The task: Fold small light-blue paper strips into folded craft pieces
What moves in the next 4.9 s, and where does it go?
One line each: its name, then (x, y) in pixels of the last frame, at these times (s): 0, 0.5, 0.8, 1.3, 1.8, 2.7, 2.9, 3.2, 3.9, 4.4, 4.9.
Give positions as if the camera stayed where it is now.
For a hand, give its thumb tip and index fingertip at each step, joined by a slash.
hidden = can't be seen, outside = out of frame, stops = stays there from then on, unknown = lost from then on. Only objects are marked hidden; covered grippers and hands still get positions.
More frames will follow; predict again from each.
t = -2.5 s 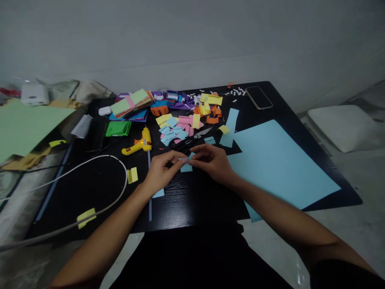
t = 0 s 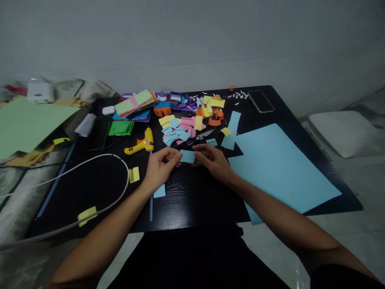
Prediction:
small light-blue paper strip: (188, 157) (191, 155) (190, 154) (189, 154) (190, 154) (190, 166) (189, 164) (187, 170) (186, 171) (186, 166) (188, 165)
left hand: (182, 154)/(181, 157) (186, 155)/(186, 157) (186, 154)/(185, 157) (184, 153)/(183, 156) (184, 154)/(183, 156) (190, 162)/(187, 166) (189, 160)/(186, 165) (190, 162)/(187, 164) (187, 163)/(185, 166) (182, 162)/(186, 153) (184, 163)/(187, 158)
right hand: (193, 155)/(192, 150) (192, 164)/(191, 148) (195, 159)/(191, 150) (193, 154)/(195, 162) (193, 154)/(195, 160) (189, 159)/(191, 165) (191, 158)/(192, 162) (189, 164)/(191, 166) (189, 165)/(191, 166) (191, 160)/(192, 162) (192, 159)/(190, 157)

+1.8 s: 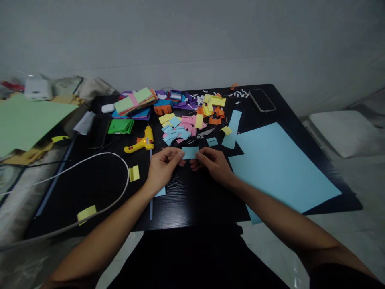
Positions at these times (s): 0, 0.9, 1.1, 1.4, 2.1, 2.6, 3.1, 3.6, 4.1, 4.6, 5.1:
small light-blue paper strip: (190, 153) (190, 165) (189, 163) (187, 169) (186, 170) (187, 165) (189, 164) (188, 158) (188, 154) (190, 160) (188, 164)
left hand: (185, 153)/(184, 155) (190, 161)/(188, 165) (189, 159)/(186, 164) (190, 161)/(188, 163) (188, 162)/(185, 165) (183, 161)/(187, 152) (184, 162)/(187, 157) (185, 156)/(182, 153) (188, 159)/(187, 153) (188, 159)/(188, 158) (186, 158)/(186, 159)
right hand: (194, 153)/(195, 159) (189, 158)/(191, 164) (191, 157)/(192, 161) (189, 162)/(191, 165) (189, 164)/(192, 165) (191, 158)/(192, 161) (193, 158)/(190, 156) (193, 158)/(197, 153) (191, 159)/(190, 154) (192, 158)/(191, 158) (204, 135)/(205, 131)

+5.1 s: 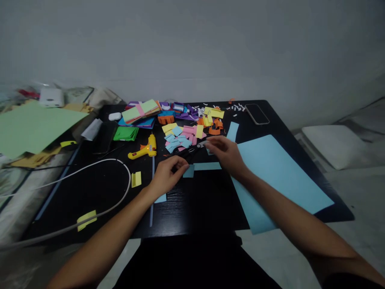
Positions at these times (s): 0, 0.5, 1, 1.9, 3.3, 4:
right hand: (205, 144)/(206, 140) (254, 123)/(263, 114) (253, 122)/(261, 114) stops

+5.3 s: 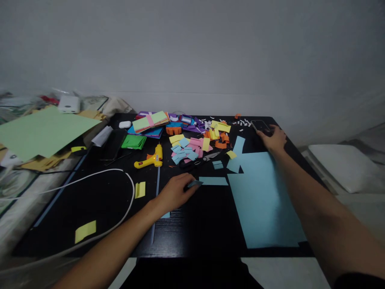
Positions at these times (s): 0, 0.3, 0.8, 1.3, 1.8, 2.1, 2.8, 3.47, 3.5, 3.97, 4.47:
right hand: (258, 132)/(268, 127) (257, 135)/(266, 129) (258, 135)/(266, 130) (258, 134)/(265, 130) (257, 135)/(265, 130) (257, 134)/(265, 130) (257, 134)/(265, 130) (257, 134)/(267, 128) (257, 134)/(267, 128) (257, 135)/(270, 127) (269, 132)/(271, 128)

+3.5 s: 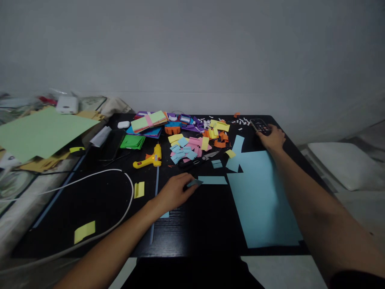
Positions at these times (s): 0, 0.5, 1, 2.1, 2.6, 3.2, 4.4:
right hand: (257, 133)/(266, 127) (256, 134)/(269, 126) (268, 131)/(270, 127) (263, 132)/(269, 126) (267, 129)/(267, 132) (275, 134)/(272, 130) (263, 131)/(261, 128)

